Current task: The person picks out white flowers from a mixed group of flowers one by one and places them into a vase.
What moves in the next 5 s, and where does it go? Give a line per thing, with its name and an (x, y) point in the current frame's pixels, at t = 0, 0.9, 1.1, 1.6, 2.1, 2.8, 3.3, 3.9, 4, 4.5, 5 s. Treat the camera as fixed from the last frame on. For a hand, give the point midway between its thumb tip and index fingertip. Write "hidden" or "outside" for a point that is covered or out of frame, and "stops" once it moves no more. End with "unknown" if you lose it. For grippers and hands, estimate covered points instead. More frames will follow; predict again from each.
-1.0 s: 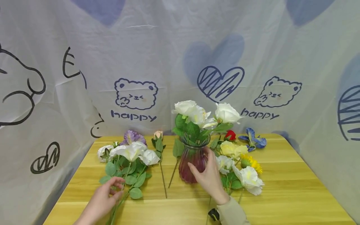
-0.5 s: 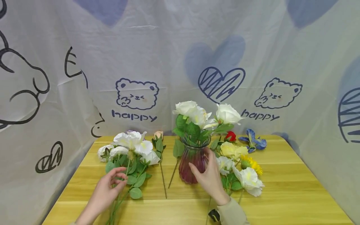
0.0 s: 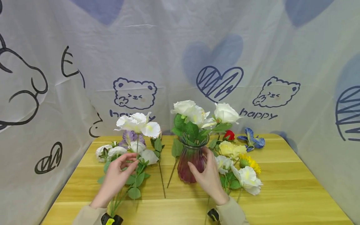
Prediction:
white iris: (138, 127) (151, 79) (145, 67) (162, 79) (171, 95) (176, 108) (178, 119) (180, 129) (180, 131) (182, 134) (182, 134)
left hand: (140, 156) (162, 116) (163, 107) (176, 110) (180, 118) (183, 128) (178, 126) (176, 138) (175, 141) (169, 157) (144, 163)

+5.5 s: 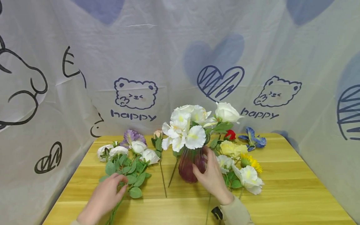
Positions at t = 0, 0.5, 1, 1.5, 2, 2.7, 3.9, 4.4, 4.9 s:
white rose with leafy stem: (149, 157) (149, 157) (149, 159) (151, 156) (155, 149) (152, 143) (128, 114) (117, 103) (109, 79)
purple ribbed glass vase: (192, 162) (192, 162) (192, 162) (192, 162) (192, 162) (192, 162) (189, 166) (186, 165) (185, 166)
left hand: (130, 181) (130, 197) (126, 202) (130, 198) (134, 187) (132, 183) (130, 160) (133, 151) (142, 135)

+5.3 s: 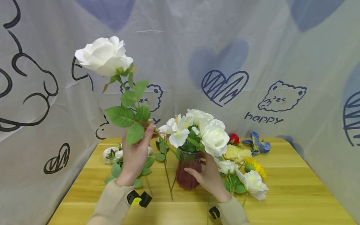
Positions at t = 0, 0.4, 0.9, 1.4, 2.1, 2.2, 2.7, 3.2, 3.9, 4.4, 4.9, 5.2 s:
white rose with leafy stem: (108, 64) (117, 47) (182, 71) (184, 90) (185, 108) (182, 111) (189, 116) (195, 112) (196, 114) (200, 110) stops
left hand: (153, 123) (167, 116) (185, 127) (186, 136) (184, 143) (184, 144) (184, 138) (185, 132) (189, 135) (168, 138) (158, 147) (154, 152)
right hand: (190, 157) (190, 158) (190, 158) (190, 158) (190, 158) (190, 158) (190, 158) (191, 156) (192, 155) (196, 153) (199, 152) (203, 155)

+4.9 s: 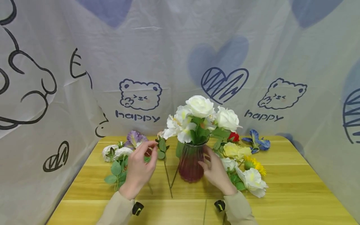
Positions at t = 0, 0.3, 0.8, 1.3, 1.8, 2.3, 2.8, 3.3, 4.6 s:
white rose with leafy stem: (144, 148) (144, 148) (144, 148) (144, 148) (144, 148) (144, 148) (144, 148) (145, 149) (137, 119)
left hand: (157, 145) (154, 150) (135, 164) (127, 180) (132, 186) (135, 189) (135, 182) (139, 181) (138, 166)
right hand: (198, 151) (202, 153) (182, 169) (165, 173) (163, 177) (163, 179) (163, 178) (165, 177) (179, 168)

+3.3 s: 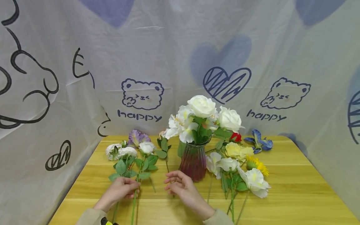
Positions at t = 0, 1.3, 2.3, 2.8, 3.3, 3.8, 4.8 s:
white rose with leafy stem: (147, 149) (140, 119) (120, 69) (107, 41) (112, 45) (162, 68) (190, 105)
left hand: (141, 180) (140, 165) (151, 131) (159, 115) (171, 109) (183, 118) (191, 130)
right hand: (167, 177) (181, 167) (198, 150) stops

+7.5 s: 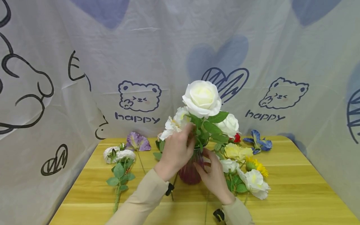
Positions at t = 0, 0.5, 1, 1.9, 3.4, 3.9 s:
white rose with leafy stem: (202, 102) (192, 116) (200, 132) stops
left hand: (193, 131) (191, 135) (192, 139) (168, 150) (118, 198) (119, 200)
right hand: (196, 153) (197, 153) (196, 153) (191, 162) (147, 182) (147, 183)

